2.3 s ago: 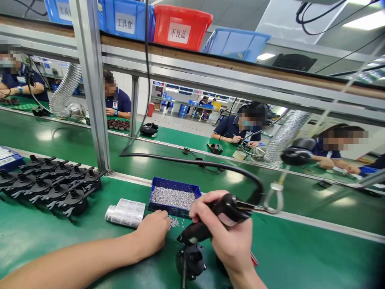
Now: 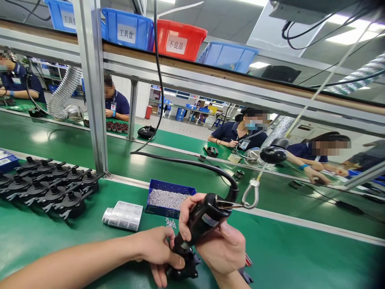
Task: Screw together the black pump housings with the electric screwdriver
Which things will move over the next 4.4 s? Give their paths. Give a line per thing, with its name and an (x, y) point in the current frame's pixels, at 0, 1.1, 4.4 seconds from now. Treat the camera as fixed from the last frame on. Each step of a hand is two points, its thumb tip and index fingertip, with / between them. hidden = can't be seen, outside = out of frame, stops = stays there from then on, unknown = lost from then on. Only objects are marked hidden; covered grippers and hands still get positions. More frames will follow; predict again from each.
black electric screwdriver: (200, 225) (202, 229) (193, 231)
left hand: (187, 277)/(176, 251) (188, 272)/(175, 269) unknown
right hand: (230, 223)/(193, 201) (220, 228)/(197, 206) (225, 224)/(190, 200)

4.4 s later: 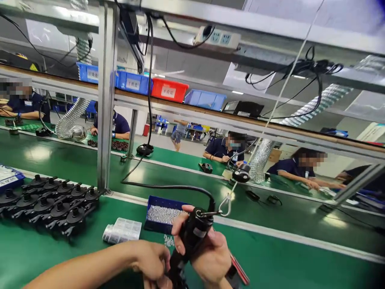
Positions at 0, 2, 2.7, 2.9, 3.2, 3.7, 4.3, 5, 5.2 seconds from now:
black electric screwdriver: (189, 241) (208, 217) stops
black pump housing: hidden outside (174, 274) (172, 285) (172, 275) (171, 251) (170, 252) (173, 256) (174, 256)
black pump housing with bracket: (232, 278) (232, 278) (232, 278) (236, 277) (241, 275) stops
thin metal screwdriver bit: hidden hidden hidden hidden hidden hidden (191, 256) (182, 254) (180, 252)
right hand: (212, 230)/(185, 211) (225, 228)/(220, 230) (220, 243)/(217, 250) (219, 244)/(212, 248) (201, 251)/(197, 248) (197, 256)/(194, 259) (192, 259)/(189, 258) (184, 256)/(181, 256) (182, 254)/(178, 255)

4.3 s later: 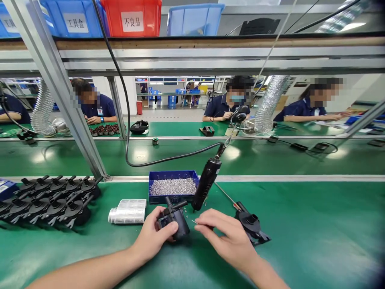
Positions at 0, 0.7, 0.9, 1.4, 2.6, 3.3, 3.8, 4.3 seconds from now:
black pump housing: (176, 222) (179, 225) (180, 224) (181, 229) (176, 226) (179, 229) (175, 223) (180, 233)
thin metal screwdriver bit: (196, 222) (187, 223) (184, 222) (186, 225) (185, 226) (187, 228) hidden hidden
left hand: (180, 223)/(174, 217) (181, 225)/(175, 218) (182, 224)/(176, 217) (183, 233)/(177, 223) (185, 237)/(183, 215) (184, 232)/(183, 221) (187, 237)/(181, 216) (189, 239)/(183, 228)
right hand: (199, 225)/(194, 225) (190, 224)/(186, 225) (188, 223)/(183, 225) (187, 225)/(186, 235) (187, 226)/(187, 237) (190, 228)/(189, 236) (187, 224)/(186, 232) (188, 226)/(188, 235)

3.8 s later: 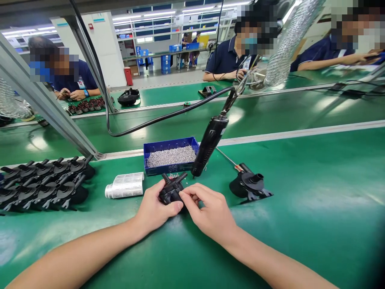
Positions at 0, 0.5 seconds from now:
black pump housing: (172, 193) (177, 201)
left hand: (184, 204)/(178, 185) (186, 207)/(180, 196)

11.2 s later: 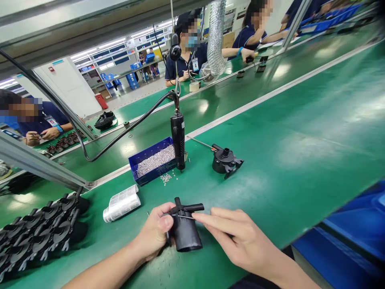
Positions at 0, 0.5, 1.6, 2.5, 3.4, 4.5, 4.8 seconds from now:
black pump housing: (184, 229) (180, 221) (185, 235) (185, 230) (179, 218) (177, 214) (177, 212)
metal tweezers: (191, 218) (192, 218) (195, 224) (195, 220) (211, 211) (183, 216) (182, 214)
left hand: (171, 217)/(182, 220) (168, 220)/(170, 214) (179, 235)/(180, 226) (174, 225)/(178, 222) (173, 216)/(172, 212) (174, 216)/(173, 209) (172, 212)/(172, 208)
right hand: (209, 221)/(190, 216) (212, 230)/(194, 216) (221, 221)/(198, 221) (215, 221)/(198, 217) (229, 215)/(215, 213) (196, 236)/(179, 215) (195, 233)/(177, 214)

